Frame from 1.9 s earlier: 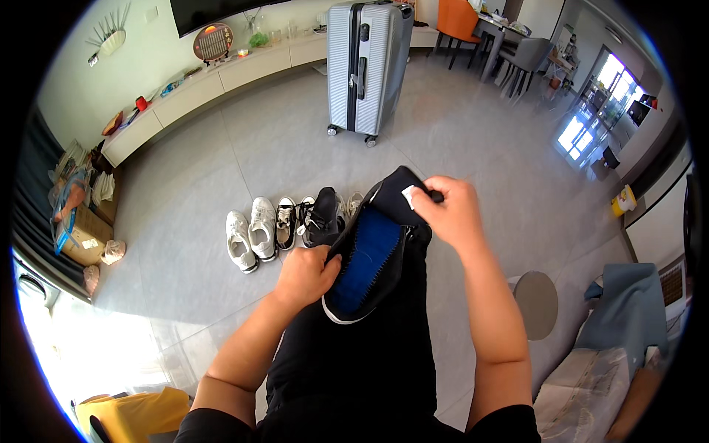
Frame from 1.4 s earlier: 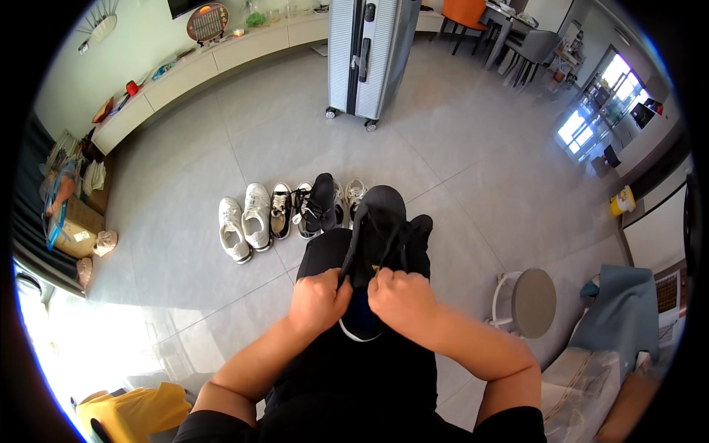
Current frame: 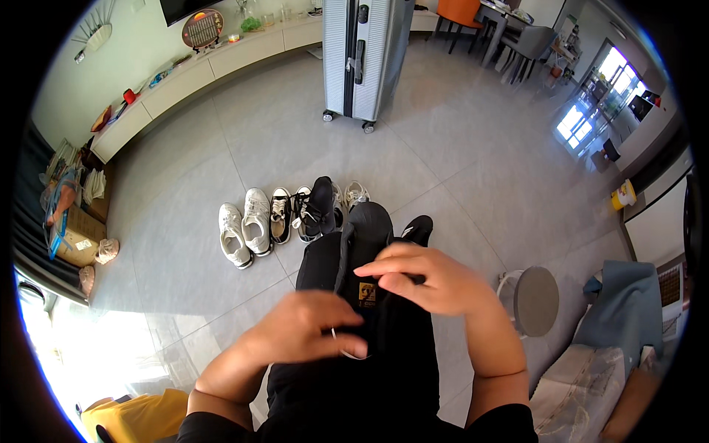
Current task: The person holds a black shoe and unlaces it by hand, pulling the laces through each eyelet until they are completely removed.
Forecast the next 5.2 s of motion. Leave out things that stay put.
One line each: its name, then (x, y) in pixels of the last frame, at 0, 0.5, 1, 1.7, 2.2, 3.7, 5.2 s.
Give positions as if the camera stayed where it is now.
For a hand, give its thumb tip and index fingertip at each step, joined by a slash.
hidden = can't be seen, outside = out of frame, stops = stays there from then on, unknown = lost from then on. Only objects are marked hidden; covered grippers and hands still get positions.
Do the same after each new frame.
black shoelace: (382, 277) (367, 258) (337, 243) (363, 229) (324, 299) (333, 236) (352, 235)
left hand: (360, 348)/(361, 322) (354, 257)/(359, 252) (291, 219)/(303, 215) (212, 231)/(219, 227) (324, 253)/(341, 254) (336, 237)/(335, 233) (351, 237)/(350, 232)
right hand: (381, 283)/(364, 270) (359, 286)/(357, 276) (372, 286)/(376, 291) (504, 224)/(505, 221) (348, 293)/(341, 279) (368, 240)/(369, 233) (368, 244)/(367, 235)

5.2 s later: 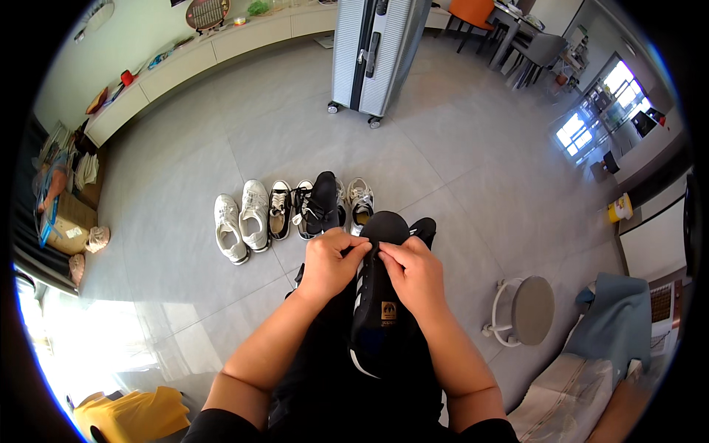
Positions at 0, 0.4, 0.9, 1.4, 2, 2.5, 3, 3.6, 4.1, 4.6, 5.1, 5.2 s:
black sneaker with white stripes: (381, 295) (381, 294) (386, 300) (384, 301) (381, 311) (378, 303) (379, 301) (382, 304) stops
black shoelace: (367, 245) (294, 294) (385, 259) (424, 259) (415, 269) (375, 264) (403, 261) (383, 255) (381, 262) (428, 263) (445, 256) (447, 262)
left hand: (366, 246)/(365, 241) (374, 258)/(361, 234) (367, 272)/(359, 267) (375, 263)/(376, 250) (410, 271)/(408, 263) (378, 269)/(368, 254) (363, 271)/(357, 258) (373, 279)/(365, 267) (370, 279)/(361, 269) (362, 280)/(356, 270) (367, 281)/(360, 271) (375, 284)/(365, 274)
right hand: (384, 255)/(384, 245) (378, 249)/(385, 250) (408, 264)/(411, 264) (467, 275)/(471, 272) (418, 274)/(422, 264) (380, 269)/(378, 251) (479, 239)/(465, 267) (386, 260)/(394, 249) (385, 267)/(400, 260) (461, 270)/(469, 269) (476, 263)/(484, 262) (437, 266)/(448, 259)

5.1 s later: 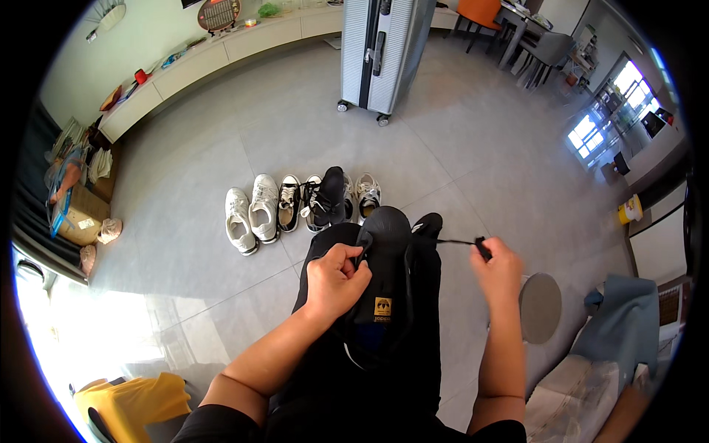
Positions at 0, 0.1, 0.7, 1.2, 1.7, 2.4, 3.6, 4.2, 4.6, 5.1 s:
black sneaker with white stripes: (380, 289) (383, 289) (382, 292) (380, 291) (378, 291) (380, 291) (374, 291) (362, 282) (379, 288) (380, 294)
black shoelace: (443, 241) (443, 245) (375, 242) (383, 245) (356, 248) (413, 251) (295, 210) (271, 257) (254, 223) (396, 248)
left hand: (364, 262)/(358, 253) (371, 265)/(362, 255) (372, 304)/(364, 278) (344, 253)/(338, 236) (302, 265)/(299, 264) (358, 263)/(346, 263) (272, 184)/(277, 180) (201, 164)/(225, 141) (104, 167)/(108, 149) (361, 263)/(363, 244)
right hand: (474, 249)/(483, 248) (433, 248)/(444, 243) (380, 249)/(393, 242) (388, 254)/(400, 248) (385, 252)/(396, 246) (427, 252)/(438, 251) (409, 237)/(417, 244) (387, 264)/(400, 260) (402, 272)/(415, 271) (420, 242)/(419, 245)

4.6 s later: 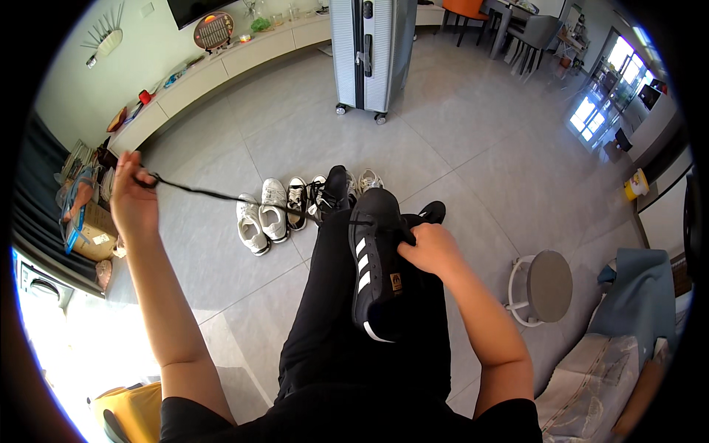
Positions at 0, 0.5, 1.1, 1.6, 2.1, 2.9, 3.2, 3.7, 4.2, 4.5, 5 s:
black shoelace: (260, 204) (390, 220) (365, 201) (292, 211) (399, 227) (321, 243) (320, 243) (407, 226) (451, 238) (407, 230) (432, 231)
left hand: (126, 165)/(129, 151) (359, 236)/(359, 219) (339, 183)/(354, 181) (136, 162)/(132, 150) (388, 233)/(393, 222) (397, 233)/(399, 228) (397, 233)/(399, 228) (395, 233)/(397, 225) stops
right hand: (402, 248)/(415, 248) (412, 213)/(413, 218) (382, 212)/(383, 200) (393, 249)/(416, 218) (404, 244)/(402, 229) (411, 248)/(408, 232) (406, 241)/(406, 236) (414, 226)/(409, 226) (510, 240)/(506, 239) (415, 231)/(416, 220) (457, 233)/(459, 230)

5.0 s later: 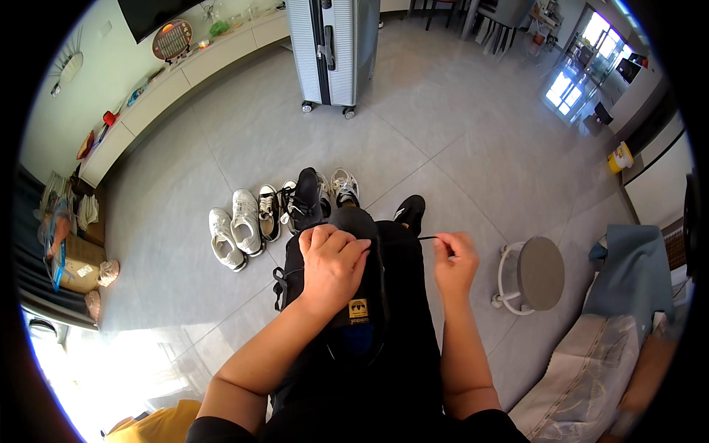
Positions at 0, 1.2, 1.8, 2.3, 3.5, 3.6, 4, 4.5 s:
black shoelace: (410, 239) (418, 238) (426, 237) (380, 244) (370, 248) (374, 246) (405, 252) (362, 242)
right hand: (438, 239)/(439, 236) (416, 243)/(417, 239) (436, 236)/(439, 225) (384, 250)/(384, 240) (370, 245)/(380, 252) (376, 243)/(386, 255) (413, 240)/(421, 251) (410, 238)/(414, 251)

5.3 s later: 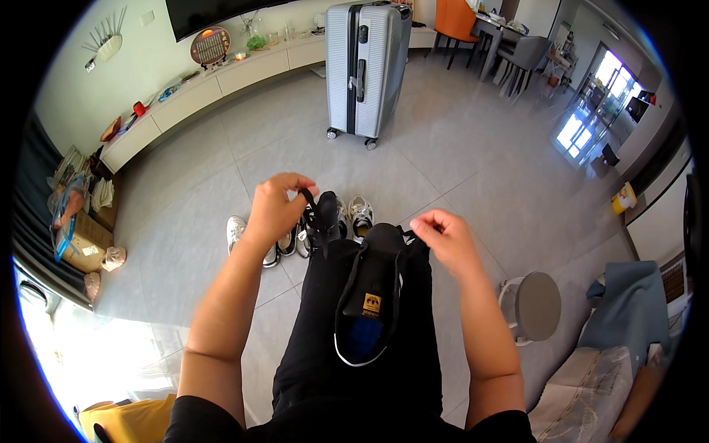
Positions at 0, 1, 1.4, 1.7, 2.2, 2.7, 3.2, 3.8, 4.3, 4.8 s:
black shoelace: (317, 221) (370, 257) (412, 253) (403, 254) (437, 266) (441, 274) (359, 259) (400, 254) (412, 268) (411, 264)
left hand: (312, 188)/(307, 182) (355, 256)/(350, 256) (352, 263)/(348, 260) (381, 256)/(389, 236) (381, 261)/(384, 248) (359, 242)/(360, 228) (357, 265)/(347, 260) (355, 266)/(347, 263) (388, 264)/(401, 248) (331, 234)/(329, 228)
right hand: (415, 221)/(417, 226) (389, 253)/(394, 254) (422, 257)/(422, 243) (405, 264)/(409, 254) (450, 264)/(446, 267) (456, 262)/(459, 257) (368, 255)/(373, 252) (424, 256)/(423, 247) (415, 267)/(418, 265) (448, 270)/(451, 268)

